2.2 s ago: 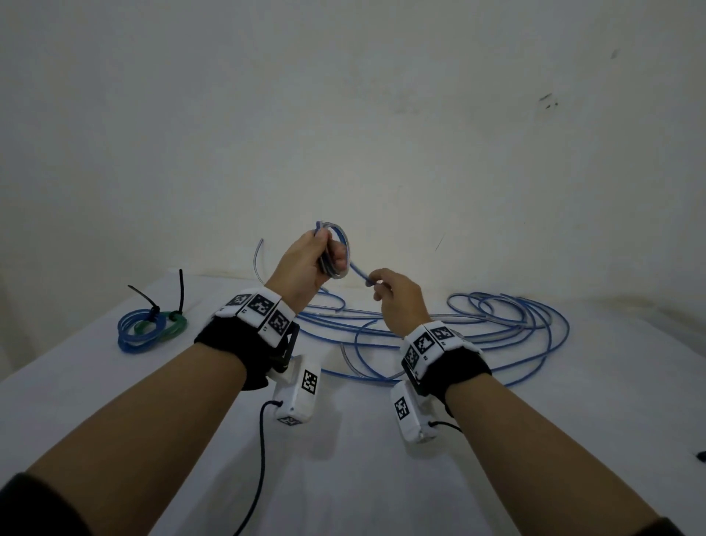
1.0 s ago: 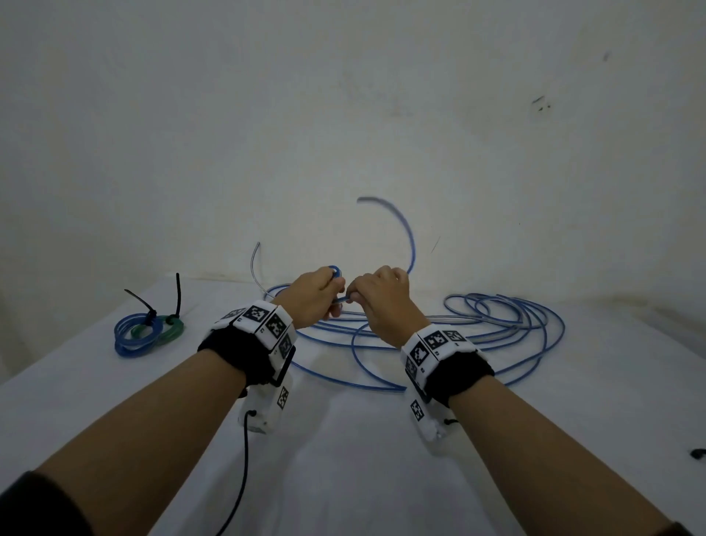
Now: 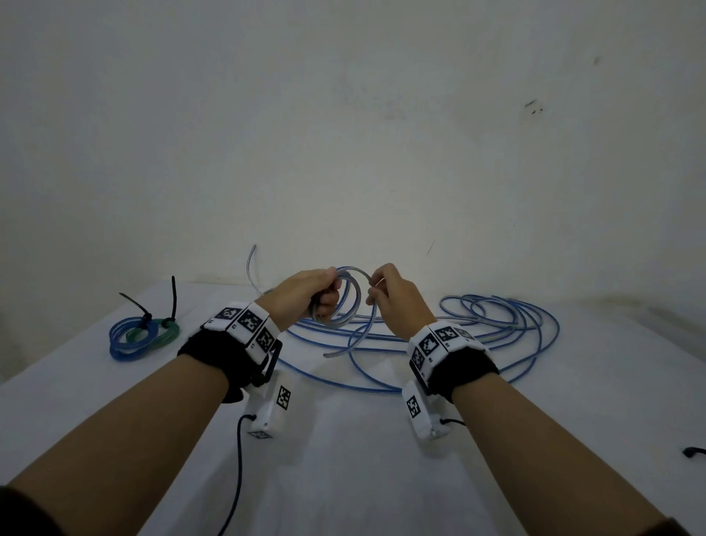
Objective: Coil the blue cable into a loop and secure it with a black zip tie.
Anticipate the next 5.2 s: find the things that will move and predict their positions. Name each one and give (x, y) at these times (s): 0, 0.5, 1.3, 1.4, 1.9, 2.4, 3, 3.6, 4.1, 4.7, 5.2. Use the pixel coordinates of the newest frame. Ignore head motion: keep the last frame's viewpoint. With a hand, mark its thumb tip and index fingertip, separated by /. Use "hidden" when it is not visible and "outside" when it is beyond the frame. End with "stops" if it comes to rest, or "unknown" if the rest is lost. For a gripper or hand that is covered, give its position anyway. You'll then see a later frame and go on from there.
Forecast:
blue cable: (343, 297) (324, 274) (345, 288) (350, 301) (369, 325) (419, 316) (573, 349) (667, 407) (658, 400) (524, 342) (408, 319)
black zip tie: hidden hidden hidden hidden outside outside outside outside outside (615, 310) (433, 283)
left hand: (334, 266)/(338, 286) (301, 247)/(314, 261) (334, 253)/(349, 275) (340, 253)/(356, 286) (361, 272)/(365, 281) (412, 279)/(419, 296) (563, 300)/(563, 326) (657, 351)/(656, 382) (648, 345)/(647, 374) (511, 301)/(514, 328) (403, 277)/(403, 303)
right hand: (373, 289)/(374, 285) (367, 310)/(354, 297) (365, 286)/(367, 275) (368, 279)/(367, 263) (371, 289)/(368, 289) (425, 279)/(428, 282) (589, 306)/(582, 309) outside outside (596, 318)/(596, 319) (427, 296)/(424, 297)

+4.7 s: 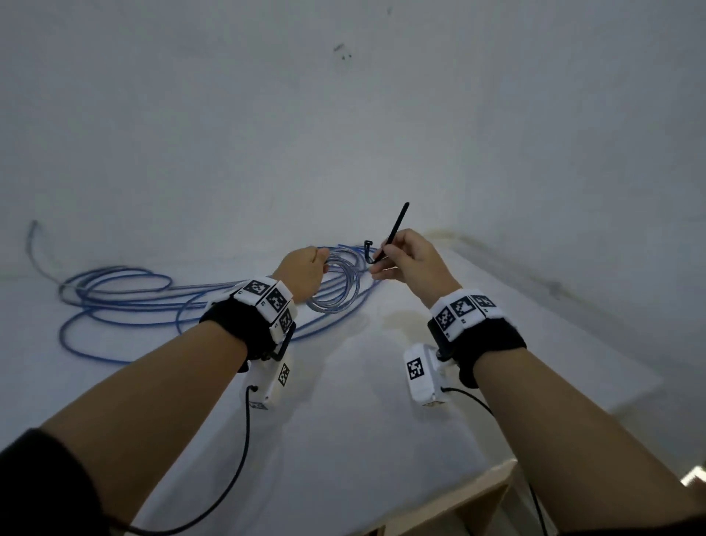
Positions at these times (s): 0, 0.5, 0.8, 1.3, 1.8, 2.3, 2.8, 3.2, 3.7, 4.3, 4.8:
blue cable: (336, 280) (223, 278) (189, 282) (161, 274) (154, 276) (152, 279) (156, 279) (159, 286) (160, 301) (168, 303) (168, 300)
black zip tie: (390, 236) (234, 235) (191, 238) (168, 217) (163, 241) (162, 245) (170, 246) (180, 252) (180, 244) (198, 244) (189, 231)
left hand: (324, 243)/(326, 268) (211, 234)/(216, 261) (167, 237)/(175, 262) (146, 225)/(159, 236) (143, 230)/(147, 232) (150, 235)/(155, 237) (159, 245)/(163, 245) (161, 248)/(170, 248) (165, 256)/(175, 255) (171, 254)/(178, 262) (175, 254)/(177, 257)
right hand: (387, 247)/(385, 248) (237, 250)/(231, 251) (197, 249)/(184, 245) (170, 219)/(170, 221) (170, 238)/(171, 246) (168, 240)/(166, 250) (177, 235)/(179, 233) (187, 237)/(186, 235) (176, 228)/(172, 236) (198, 228)/(200, 243) (186, 239)/(187, 249)

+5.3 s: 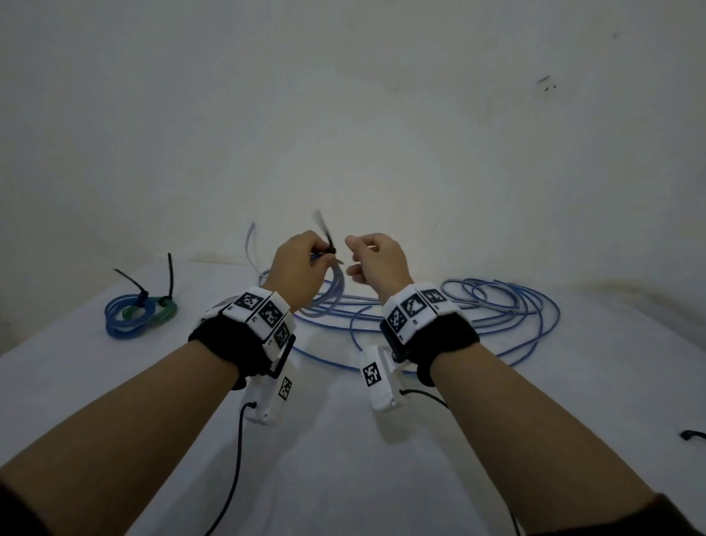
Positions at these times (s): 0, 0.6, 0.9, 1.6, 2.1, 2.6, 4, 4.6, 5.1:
blue cable: (324, 287) (202, 280) (129, 304) (107, 331) stops
black zip tie: (327, 234) (191, 226) (142, 246) (135, 283) stops
blue cable: hidden hidden hidden hidden (315, 358) (361, 329) (345, 279) (351, 286) (352, 272)
left hand: (329, 252)/(326, 248) (171, 242)/(180, 236) (120, 278)/(124, 284) (91, 266)/(97, 265) (295, 264)/(295, 266) (344, 319)/(334, 327) (336, 240)/(348, 242) (342, 265)/(347, 285) (346, 251)/(340, 276)
right hand: (350, 237)/(349, 246) (215, 258)/(207, 252) (146, 281)/(136, 284) (150, 309)/(155, 316) (336, 339)/(343, 334) (387, 331)/(385, 334) (369, 297)/(359, 290) (365, 282)/(364, 280) (368, 268)/(371, 265)

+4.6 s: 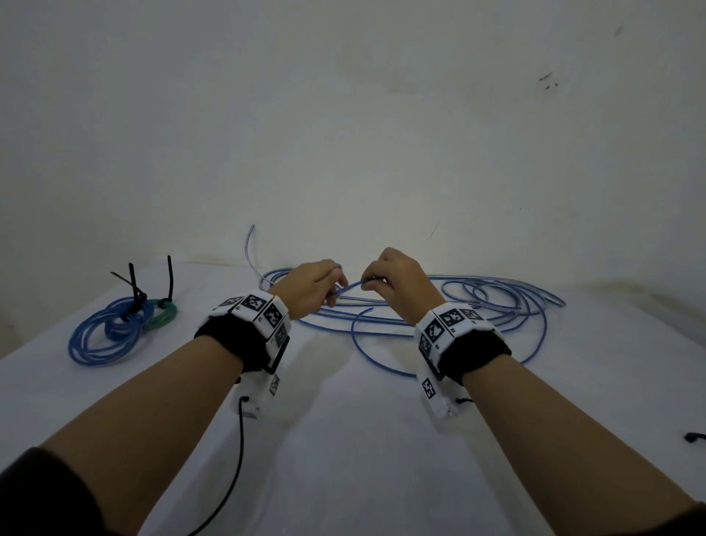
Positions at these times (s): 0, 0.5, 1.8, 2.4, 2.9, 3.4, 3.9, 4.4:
blue cable: (349, 287) (349, 274) (326, 250) (339, 274) (344, 275) (346, 274) (345, 269) (354, 246)
left hand: (339, 266)/(345, 286) (343, 252)/(336, 277) (342, 243)/(341, 257) (332, 243)/(337, 258) (338, 255)/(338, 282) (339, 238)/(341, 261) (333, 238)/(333, 255) (342, 222)/(352, 232)
right hand: (362, 283)/(362, 281) (365, 269)/(368, 266) (351, 279)/(351, 284) (380, 286)/(359, 277) (363, 272)/(363, 276) (373, 272)/(369, 268) (405, 267)/(397, 263) (387, 267)/(379, 272)

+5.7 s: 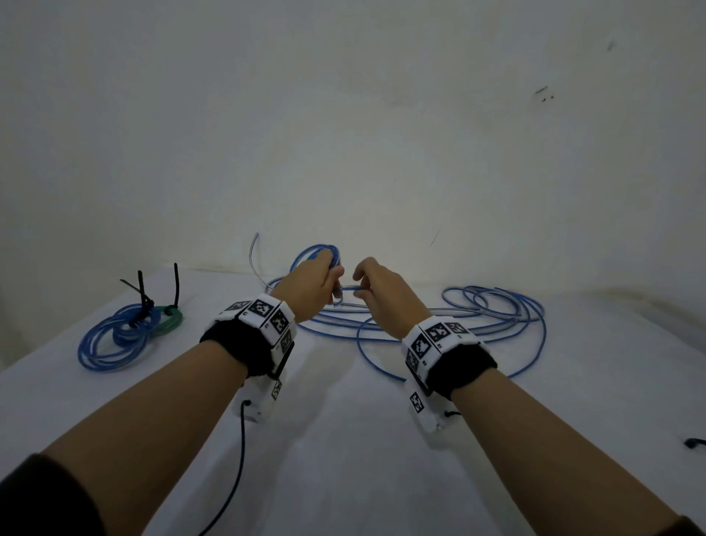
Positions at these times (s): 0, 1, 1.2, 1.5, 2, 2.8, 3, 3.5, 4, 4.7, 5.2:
blue cable: (321, 263) (350, 292) (347, 274) (335, 260) (336, 265) (379, 308) (390, 312) (473, 314) (609, 355) (649, 389) (619, 376)
black zip tie: hidden hidden hidden hidden hidden outside outside outside outside outside (690, 399)
left hand: (339, 265)/(336, 279) (354, 258)/(355, 285) (336, 239)/(343, 260) (320, 230)/(331, 242) (314, 224)/(339, 245) (370, 239)/(376, 280) (384, 250)/(383, 276) (473, 277)/(477, 293) (608, 313)/(608, 334) (641, 343)/(645, 367) (612, 330)/(614, 356)
right hand: (357, 287)/(355, 280) (373, 271)/(370, 275) (390, 285)/(387, 286) (387, 294)/(382, 287) (355, 295)/(354, 298) (384, 270)/(375, 259) (392, 275)/(392, 273) (491, 277)/(499, 282) (636, 318)/(638, 327) outside outside

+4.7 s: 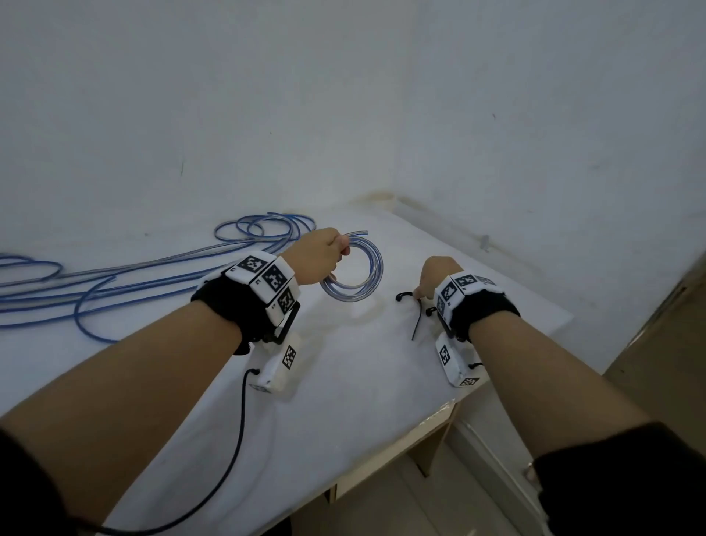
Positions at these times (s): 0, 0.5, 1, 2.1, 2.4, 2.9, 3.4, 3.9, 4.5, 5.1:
blue cable: (353, 269) (330, 265) (256, 247) (68, 231) (90, 237) (98, 245) (98, 242) (94, 242) stops
black zip tie: (431, 312) (368, 266) (296, 213) (51, 204) (71, 196) (79, 187) (85, 194) (80, 220) (83, 227) (81, 229)
left hand: (344, 231)/(346, 251) (321, 226)/(323, 248) (239, 210)/(244, 231) (35, 203)/(53, 217) (69, 203)/(80, 219) (74, 198)/(86, 222) (85, 206)/(92, 213) (81, 205)/(85, 213) (89, 209)/(93, 216) (88, 213)/(92, 215)
right hand: (419, 291)/(431, 294) (425, 299)/(428, 297) (317, 234)/(308, 228) (82, 226)/(74, 224) (95, 214)/(90, 219) (95, 196)/(84, 209) (106, 186)/(98, 209) (106, 203)/(110, 213) (109, 218)/(110, 226) (109, 218)/(106, 228)

